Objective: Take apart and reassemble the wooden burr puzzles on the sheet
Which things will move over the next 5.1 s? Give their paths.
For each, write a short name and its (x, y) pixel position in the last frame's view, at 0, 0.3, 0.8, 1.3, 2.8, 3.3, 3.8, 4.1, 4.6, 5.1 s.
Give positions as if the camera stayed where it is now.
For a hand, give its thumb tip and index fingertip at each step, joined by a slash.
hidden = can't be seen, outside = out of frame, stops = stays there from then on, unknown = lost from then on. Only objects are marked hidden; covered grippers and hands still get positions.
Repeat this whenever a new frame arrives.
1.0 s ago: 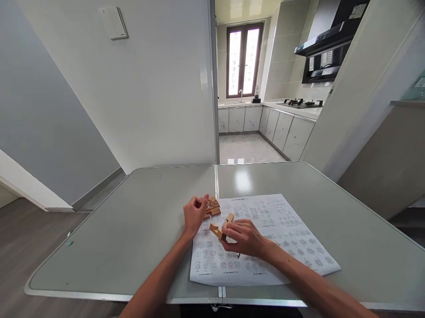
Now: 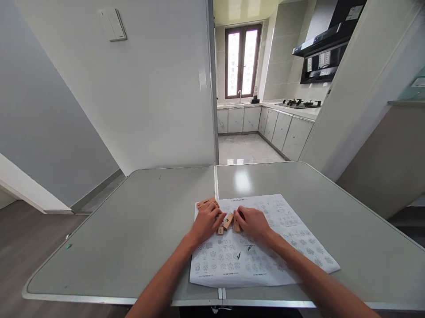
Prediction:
light notched wooden bar: (220, 230) (221, 230) (221, 224) (221, 225) (215, 222) (213, 218) stops
light notched wooden bar: (228, 221) (228, 221) (227, 221) (227, 221) (220, 222) (219, 221) (216, 221) stops
light notched wooden bar: (236, 224) (237, 226) (236, 224) (236, 225) (225, 224) (224, 224) (219, 226) (217, 227) stops
left hand: (226, 215)/(223, 219) (226, 217)/(226, 214) (234, 242)/(230, 209) (232, 242)/(229, 209) (226, 239)/(229, 209) (216, 238)/(216, 199) (211, 223)/(207, 194) (206, 201)/(205, 196) (203, 200)/(203, 198) (201, 202)/(201, 199)
right hand: (236, 211)/(241, 221) (234, 212)/(236, 219) (235, 211)/(234, 215) (232, 215)/(232, 215) (229, 217)/(227, 216) (229, 222)/(223, 215) (225, 226)/(222, 217) stops

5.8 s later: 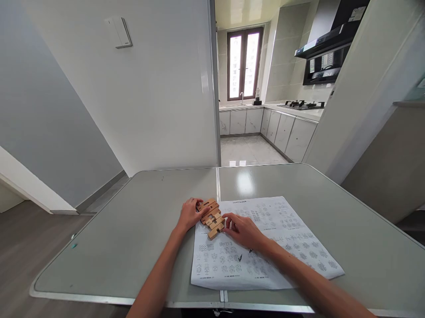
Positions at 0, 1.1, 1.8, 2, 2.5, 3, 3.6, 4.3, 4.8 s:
brown slotted wooden slat: (210, 212) (211, 210) (208, 208) (208, 207) (208, 204) (207, 205) (207, 205) (213, 210) (213, 211)
left hand: (210, 206)/(204, 203) (211, 205)/(206, 209) (209, 206)/(205, 205) (210, 208)/(205, 206) (209, 205)/(205, 204) (208, 206)/(204, 205) (207, 206)/(205, 206) (215, 210)/(211, 211) (215, 214)/(211, 210)

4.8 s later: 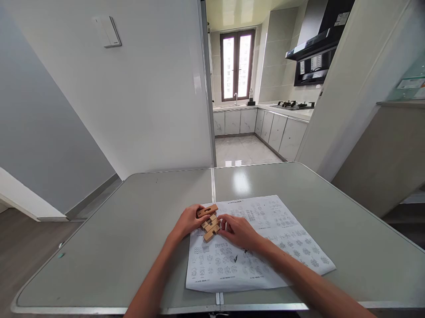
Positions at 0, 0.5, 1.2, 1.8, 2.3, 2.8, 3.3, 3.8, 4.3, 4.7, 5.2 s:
light notched wooden bar: (211, 226) (211, 226) (211, 226) (211, 226) (211, 226) (211, 226) (214, 221) (212, 216) (206, 213) (200, 211) (200, 211)
light notched wooden bar: (211, 233) (211, 233) (211, 233) (211, 233) (211, 233) (211, 233) (212, 227) (212, 222) (206, 219) (201, 216) (201, 216)
dark slotted wooden slat: (207, 209) (206, 209) (205, 207) (205, 207) (206, 207) (214, 205) (227, 206) (233, 201) (226, 208) (224, 213) (221, 213)
brown slotted wooden slat: (208, 213) (207, 212) (206, 211) (206, 211) (206, 210) (214, 208) (225, 211) (230, 203) (224, 214) (228, 226) (229, 223)
dark cross-notched wooden slat: (207, 211) (206, 210) (205, 209) (205, 209) (206, 209) (214, 207) (226, 209) (231, 202) (225, 211) (225, 221) (225, 221)
left hand: (210, 216)/(207, 212) (209, 216)/(206, 210) (208, 216)/(205, 209) (207, 215)/(206, 212) (207, 213)/(206, 213) (211, 213)/(210, 210) (222, 223)/(215, 201) (217, 225)/(212, 202) (208, 206)/(210, 201) (222, 213)/(227, 219) (221, 212)/(223, 219)
right hand: (220, 231)/(217, 223) (220, 232)/(217, 223) (219, 232)/(217, 223) (220, 232)/(217, 223) (219, 232)/(217, 223) (222, 217)/(221, 209) (230, 206)/(227, 210) (237, 199)/(237, 209) (231, 207)/(229, 212) (227, 212)/(227, 217) (228, 209)/(229, 216)

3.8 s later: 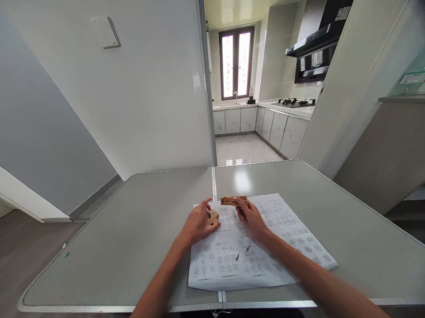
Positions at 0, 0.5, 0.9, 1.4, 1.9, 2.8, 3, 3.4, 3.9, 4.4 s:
light notched wooden bar: (213, 215) (207, 213) (202, 211) stops
light notched wooden bar: (214, 221) (208, 218) (202, 216) stops
dark slotted wooden slat: (234, 200) (227, 207) (225, 212) (223, 212) (218, 206) (219, 206) (218, 205) (221, 207) stops
brown slotted wooden slat: (231, 202) (225, 213) (229, 225) (231, 222) (235, 225) (231, 216) (229, 208) (229, 200) stops
dark cross-notched wooden slat: (232, 201) (226, 210) (226, 220) (227, 220) (230, 222) stops
left hand: (219, 224)/(214, 201) (209, 205)/(211, 200) (223, 212)/(228, 218) (222, 211)/(224, 218) (217, 206)/(219, 216) (218, 207)/(220, 214) (217, 206)/(219, 211) (220, 208)/(222, 213) stops
right hand: (238, 198)/(238, 207) (232, 206)/(230, 211) (228, 211)/(228, 216) (229, 208)/(230, 215) (231, 208)/(235, 217) (233, 203)/(235, 213) (234, 202)/(233, 209) (234, 204)/(229, 203) (231, 207)/(227, 201) (233, 209)/(228, 200)

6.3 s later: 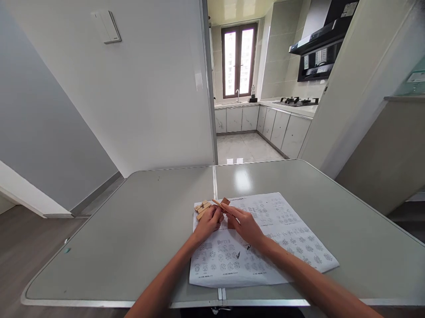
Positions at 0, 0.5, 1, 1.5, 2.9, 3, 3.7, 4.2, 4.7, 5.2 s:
brown slotted wooden slat: (222, 205) (222, 205) (223, 205) (215, 200) (220, 201) (222, 205) (223, 204) (225, 206) stops
dark cross-notched wooden slat: (231, 222) (231, 222) (231, 222) (231, 216) (232, 201) (232, 205) (230, 210) stops
left hand: (223, 207)/(222, 215) (222, 207)/(225, 214) (222, 207)/(223, 216) (215, 201)/(219, 207) (223, 207)/(227, 209) (225, 209)/(229, 212) (227, 211)/(221, 197) (229, 215)/(222, 197) (230, 217)/(219, 195) (229, 216)/(216, 194)
right hand: (230, 214)/(221, 204) (231, 212)/(222, 204) (231, 213)/(221, 204) (226, 218)/(227, 197) (234, 205)/(231, 196) (232, 207)/(230, 197) (233, 205)/(230, 200) (231, 208)/(228, 202) (230, 209)/(229, 202) (229, 211)/(227, 202)

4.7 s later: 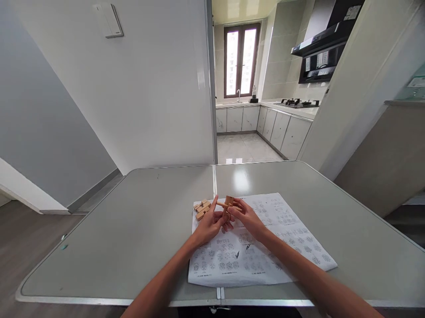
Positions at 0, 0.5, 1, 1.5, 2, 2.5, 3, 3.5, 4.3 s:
light notched wooden bar: (200, 206) (200, 206) (200, 206) hidden hidden hidden (203, 206) (213, 212) (227, 233)
light notched wooden bar: (202, 208) (202, 208) (202, 208) (204, 207) (206, 206) (205, 206) (204, 209) (215, 215) (233, 233)
light notched wooden bar: (203, 213) (203, 213) (203, 213) (205, 211) (206, 210) (207, 211) (205, 213) (216, 220) (240, 242)
dark slotted wooden slat: (228, 206) (228, 205) (227, 204) (229, 202) (258, 186) (267, 191) (270, 194) (273, 193) (273, 193)
brown slotted wooden slat: (225, 205) (226, 207) (223, 206) (229, 200) (257, 187) (265, 192) (268, 195) (272, 194) (272, 194)
dark cross-notched wooden slat: (231, 208) (232, 208) (229, 206) (230, 201) (259, 186) (268, 192) (270, 195) (274, 194) (274, 194)
left hand: (229, 216)/(219, 194) (229, 215)/(216, 193) (228, 214)/(216, 192) (220, 204)/(213, 192) (212, 205)/(207, 197) (214, 211)/(204, 196) (209, 214)/(200, 197) (217, 223)/(210, 205) (232, 259)/(228, 221)
right hand: (230, 208)/(228, 201) (228, 210)/(226, 201) (234, 204)/(230, 203) (237, 201)/(235, 204) (263, 186)/(263, 190) (272, 192)/(274, 197) (274, 195)/(277, 200) (279, 191)/(284, 193) (240, 255)/(238, 225)

